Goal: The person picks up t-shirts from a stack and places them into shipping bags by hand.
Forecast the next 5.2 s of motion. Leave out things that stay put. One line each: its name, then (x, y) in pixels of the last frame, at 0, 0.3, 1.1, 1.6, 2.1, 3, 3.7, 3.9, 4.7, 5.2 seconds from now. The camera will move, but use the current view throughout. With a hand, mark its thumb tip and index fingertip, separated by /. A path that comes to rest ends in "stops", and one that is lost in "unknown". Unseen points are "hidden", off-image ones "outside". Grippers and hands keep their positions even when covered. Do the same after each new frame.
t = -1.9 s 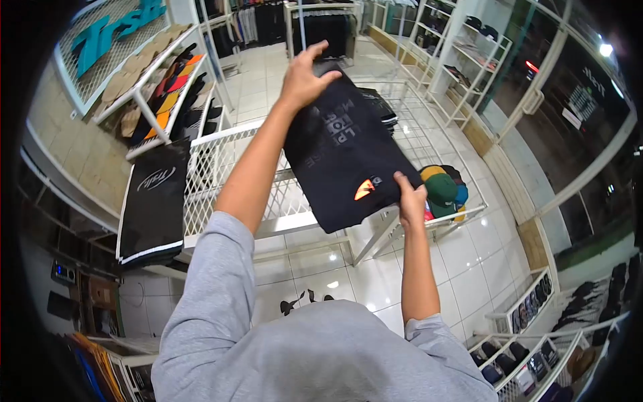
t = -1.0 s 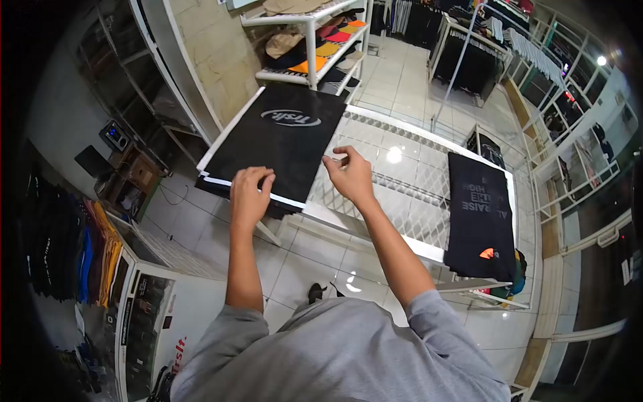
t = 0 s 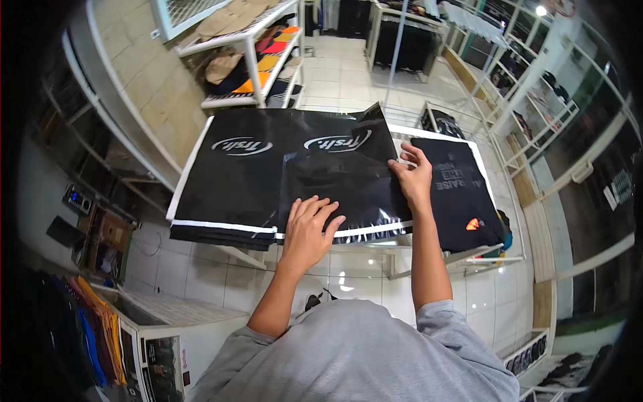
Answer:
black t-shirt with grey text and orange logo: (457, 191) (452, 191) (467, 197) (465, 191) (464, 205) (515, 157) (480, 209) (504, 191) (471, 224) (454, 231)
black plastic shipping bag with logo: (340, 176) (372, 181) (403, 189) (403, 189) (374, 184) (398, 183) (398, 189) (403, 184) (404, 175) (407, 182)
left hand: (339, 219)/(332, 205) (362, 224)/(356, 216) (448, 238)/(461, 231) (461, 238)/(468, 221) (358, 239)/(356, 232) (399, 229)/(389, 220) (394, 219)/(389, 216) (402, 195)/(394, 195) (422, 195)/(414, 192) (400, 239)/(392, 221)
right hand: (389, 164)/(401, 148) (472, 200)/(486, 195) (502, 219)/(510, 211) (483, 236)/(487, 216) (500, 241)/(506, 229) (542, 187)/(545, 183) (512, 241)/(514, 226) (539, 228)/(540, 212) (514, 227)/(517, 212) (489, 258)/(496, 244)

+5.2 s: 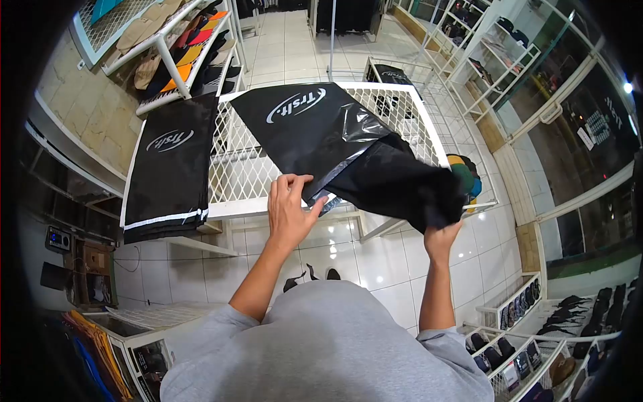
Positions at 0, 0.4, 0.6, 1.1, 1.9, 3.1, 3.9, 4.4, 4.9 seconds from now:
black t-shirt with grey text and orange logo: (390, 181) (387, 177) (386, 175) (367, 177) (336, 160) (313, 203) (308, 172) (303, 186) hidden
black plastic shipping bag with logo: (313, 136) (304, 131) (305, 130) (305, 130) (282, 134) (284, 145) (299, 124) (296, 133) (296, 143)
left hand: (323, 199)/(310, 181) (330, 197)/(337, 175) (332, 189)/(336, 172) (310, 192)/(308, 184) (312, 217)/(309, 205) (281, 215)/(257, 204) (244, 164)/(259, 174) (254, 189)/(244, 182) (250, 206)/(240, 193)
right hand: (436, 206)/(442, 190) (435, 200)/(440, 181) (434, 200)/(439, 182) (414, 206)/(415, 183) (370, 171)/(378, 137) (361, 159)/(369, 149) (362, 160)/(373, 155) (369, 187)/(372, 177) (375, 195)/(382, 182)

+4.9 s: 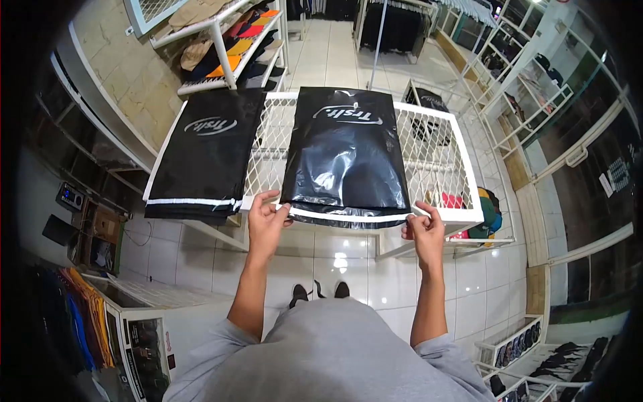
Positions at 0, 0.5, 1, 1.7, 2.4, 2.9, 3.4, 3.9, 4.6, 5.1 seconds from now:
black plastic shipping bag with logo: (346, 153) (349, 168) (350, 201) (383, 254) (511, 307) (545, 267) (554, 232) (546, 198) (515, 146) (464, 115)
left hand: (287, 205)/(278, 191) (293, 209)/(282, 201) (293, 225)/(300, 223) (354, 246)/(357, 233) (524, 286)/(522, 278) (551, 245)/(550, 241) (558, 216)/(555, 214) (552, 196)/(547, 187) (517, 147)/(509, 139) (463, 110)/(453, 105)
right hand: (409, 215)/(416, 203) (407, 218)/(415, 208) (399, 239)/(403, 231) (432, 270)/(432, 257) (528, 323)/(528, 314) (563, 274)/(561, 272) (569, 235)/(566, 233) (558, 195)/(556, 193) (527, 140)/(524, 137) (477, 110)/(476, 110)

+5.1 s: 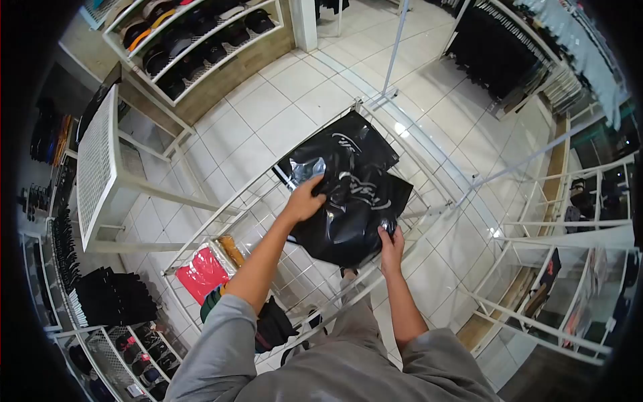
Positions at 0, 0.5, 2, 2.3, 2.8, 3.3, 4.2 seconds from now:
black plastic shipping bag with logo: (352, 211) (339, 166) (335, 168) (334, 164) (332, 169) stops
left hand: (323, 197)/(320, 174) (326, 158)/(322, 143) (328, 169)/(315, 155) (328, 170)/(314, 155) (334, 204)/(319, 189) (267, 370)/(253, 365) outside
right hand: (380, 227)/(382, 224) (363, 181)/(361, 189) unknown

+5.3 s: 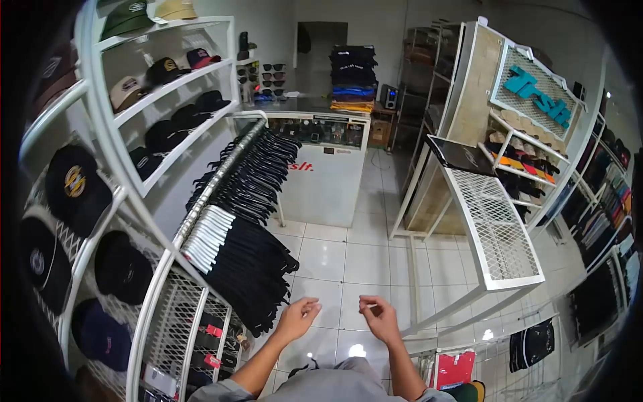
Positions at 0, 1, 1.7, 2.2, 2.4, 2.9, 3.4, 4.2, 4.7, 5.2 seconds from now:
black t-shirt with bold white lettering: (354, 48) (354, 48) (351, 46) (348, 47) (349, 48) (353, 55) (355, 61) (348, 106) (371, 115) (460, 173)
left hand: (318, 308)/(315, 302) (353, 93)/(350, 89) (347, 50)/(345, 47) (347, 53)/(342, 46) (347, 53)/(341, 44) (335, 66)/(334, 66) (346, 62)/(346, 63) (335, 109)/(334, 111) (357, 121)/(357, 122) (449, 171)/(457, 173)
right hand: (362, 306)/(361, 299) (375, 96)/(374, 94) (359, 49)/(359, 47) (356, 50)/(355, 47) (360, 47)/(358, 45) (366, 62)/(362, 57) (377, 60)/(377, 64) (366, 109)/(366, 111) (389, 124)/(393, 124) (479, 190)/(485, 194)

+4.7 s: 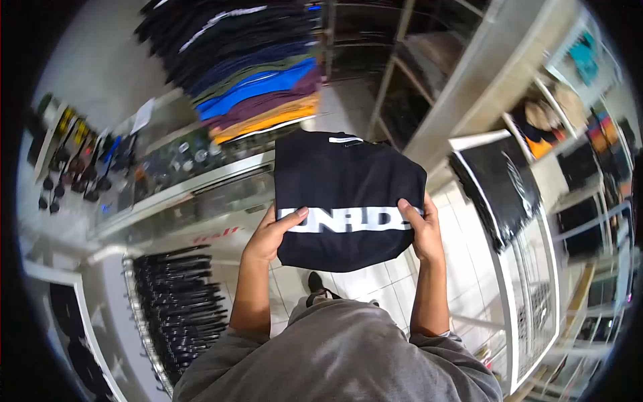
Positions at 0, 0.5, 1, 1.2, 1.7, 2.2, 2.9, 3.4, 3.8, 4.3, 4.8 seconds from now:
black t-shirt with bold white lettering: (348, 203) (526, 310) (533, 317) (530, 317) (552, 313) (544, 315) (541, 313) (532, 305) (539, 333) (537, 345) (537, 345)
left hand: (303, 211)/(300, 192) (509, 290)/(514, 270) (530, 298)/(534, 273) (513, 316)/(529, 283) (564, 262)/(571, 239) (542, 310)/(546, 304) (523, 331)/(529, 325) (506, 345)/(521, 345) (519, 334)/(529, 341) (514, 339)/(525, 340) (504, 221)/(504, 214)
right hand: (399, 202)/(401, 181) (538, 325)/(540, 314) (540, 327)/(531, 330) (544, 315)/(538, 319) (550, 351)/(551, 348) (523, 367)/(524, 367) (550, 327)/(551, 327) (543, 330)/(543, 334) (534, 367)/(530, 371) (523, 381)/(531, 386) (531, 249)/(533, 248)

